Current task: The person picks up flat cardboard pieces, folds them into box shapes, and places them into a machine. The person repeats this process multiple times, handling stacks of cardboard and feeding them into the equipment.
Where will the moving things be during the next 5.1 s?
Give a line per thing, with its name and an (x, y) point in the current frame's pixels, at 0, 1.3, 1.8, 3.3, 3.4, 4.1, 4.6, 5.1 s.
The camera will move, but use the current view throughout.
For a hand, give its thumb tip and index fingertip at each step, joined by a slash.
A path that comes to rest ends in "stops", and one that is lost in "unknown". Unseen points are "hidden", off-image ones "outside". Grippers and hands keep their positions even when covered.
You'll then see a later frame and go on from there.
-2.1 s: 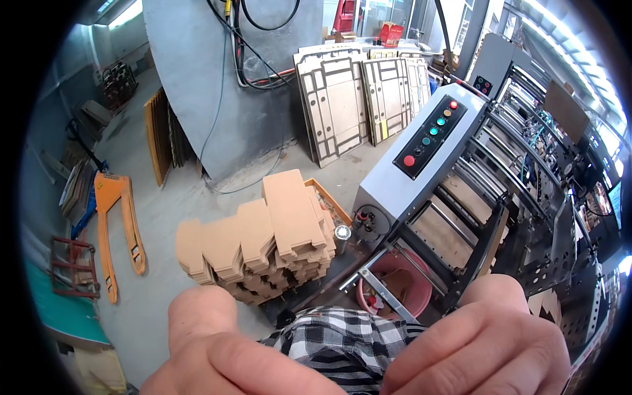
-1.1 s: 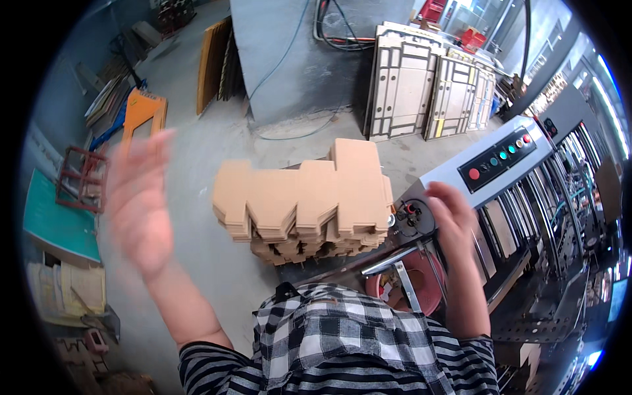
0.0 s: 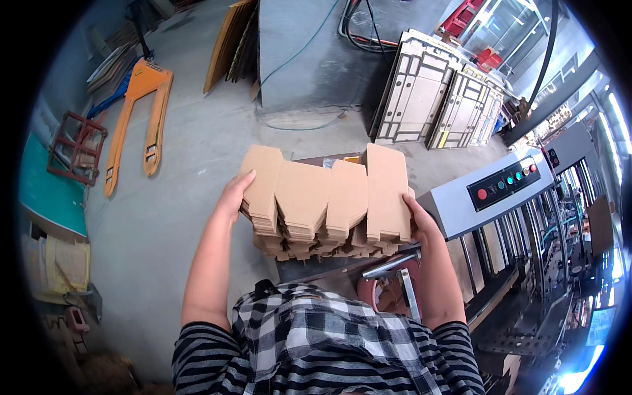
bundle of flat cardboard blanks: (328, 196) (332, 189) (345, 176) (347, 189) (348, 190) (344, 200) stops
left hand: (251, 171)/(256, 173) (236, 153)/(240, 155) (245, 171)/(232, 124) (265, 210)/(243, 149) (264, 211)/(243, 149) (258, 223)/(244, 152) (257, 219)/(245, 153) (263, 206)/(241, 125)
right hand: (405, 196)/(396, 206) (426, 194)/(412, 190) (430, 216)/(426, 192) (414, 233)/(414, 214) (414, 234)/(415, 214) (415, 246)/(411, 222) (412, 241)/(409, 222) (412, 241)/(410, 219)

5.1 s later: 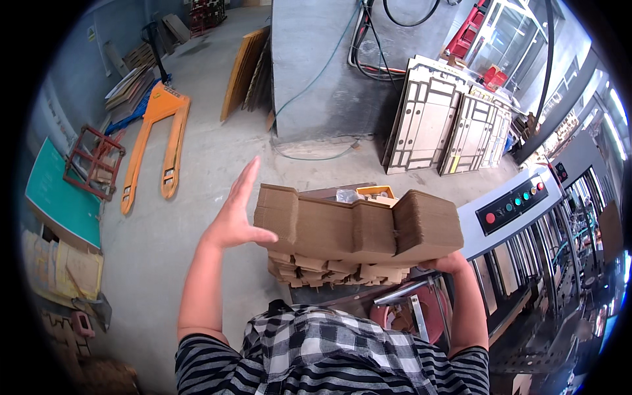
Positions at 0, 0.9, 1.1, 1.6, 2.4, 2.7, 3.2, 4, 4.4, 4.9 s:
left hand: (277, 236)/(256, 161) (356, 258)/(345, 201) (354, 259)/(347, 201) (355, 255)/(346, 200) (359, 256)/(351, 203) stops
right hand: (420, 267)/(418, 246) (418, 266)/(416, 244) (418, 266)/(415, 245) (417, 264)/(414, 244) (396, 232)/(398, 227) (394, 239)/(395, 233) (411, 220)/(413, 218) (481, 274)/(485, 266) (433, 218)/(435, 207) (433, 208)/(438, 210)

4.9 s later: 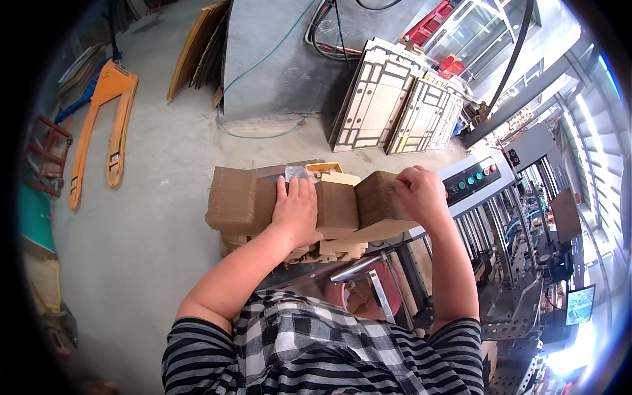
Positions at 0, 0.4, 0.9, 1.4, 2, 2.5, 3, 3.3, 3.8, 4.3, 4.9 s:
left hand: (319, 235)/(307, 180) (318, 235)/(307, 179) (319, 235)/(308, 180) (320, 236)/(307, 180) (320, 238)/(305, 180) (319, 237)/(304, 180) (317, 239)/(306, 182) (318, 237)/(307, 181) (314, 234)/(308, 181) (319, 231)/(314, 182) (325, 222)/(321, 180)
right hand: (396, 183)/(400, 185) (387, 207)/(399, 205) (390, 198)/(394, 203) (436, 193)/(429, 184) (424, 185)/(405, 184) (404, 187)/(409, 174) (374, 221)/(394, 170) (376, 233)/(388, 170) (374, 230)/(385, 172) (355, 243)/(359, 172) (342, 233)/(341, 177)

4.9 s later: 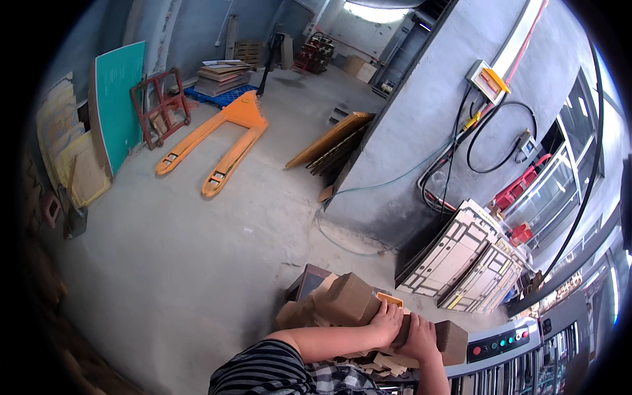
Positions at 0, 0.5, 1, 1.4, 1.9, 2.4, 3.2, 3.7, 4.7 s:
bundle of flat cardboard blanks: (395, 321) (390, 330) (493, 336) outside hidden hidden hidden hidden hidden
left hand: (386, 338)/(400, 308) (379, 341)/(394, 312) outside outside outside outside outside outside outside
right hand: (396, 351)/(415, 312) (394, 354)/(409, 322) (466, 379)/(503, 366) outside unknown

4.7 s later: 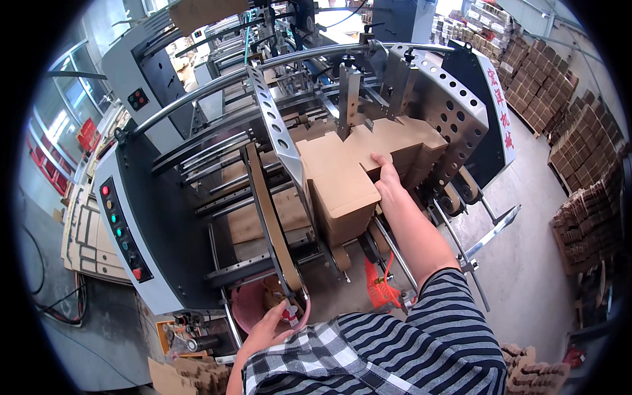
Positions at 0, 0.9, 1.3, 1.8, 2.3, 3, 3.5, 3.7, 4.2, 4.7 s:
left hand: (293, 333)/(283, 302) (296, 327)/(293, 304) (294, 325)/(291, 305) (298, 323)/(296, 304) (295, 324)/(288, 302) stops
right hand: (371, 150)/(368, 153) (367, 146)/(366, 148) (417, 150)/(418, 166) (419, 135)/(426, 147) (410, 161)/(408, 165) (407, 162)/(407, 158) (383, 182)/(382, 183) (379, 176)/(379, 176) (379, 179)/(381, 182) (426, 164)/(428, 163)

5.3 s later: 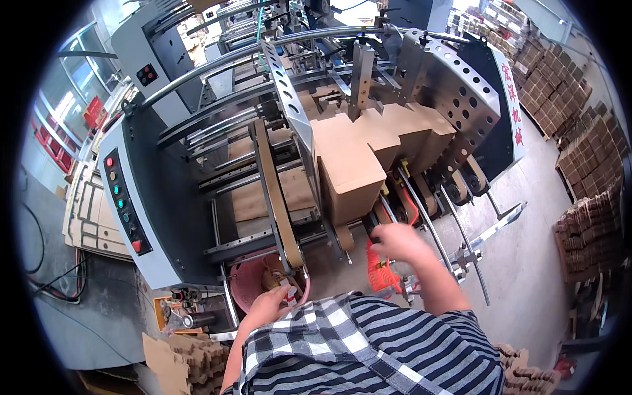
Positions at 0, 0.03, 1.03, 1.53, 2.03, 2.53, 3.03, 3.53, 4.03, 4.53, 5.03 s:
left hand: (291, 309)/(288, 287) (291, 310)/(288, 287) (312, 339)/(320, 323) (332, 370)/(345, 354) outside outside outside outside unknown
right hand: (375, 249)/(378, 240) (367, 255)/(371, 247) (395, 357)/(396, 355) outside outside outside outside outside outside outside unknown

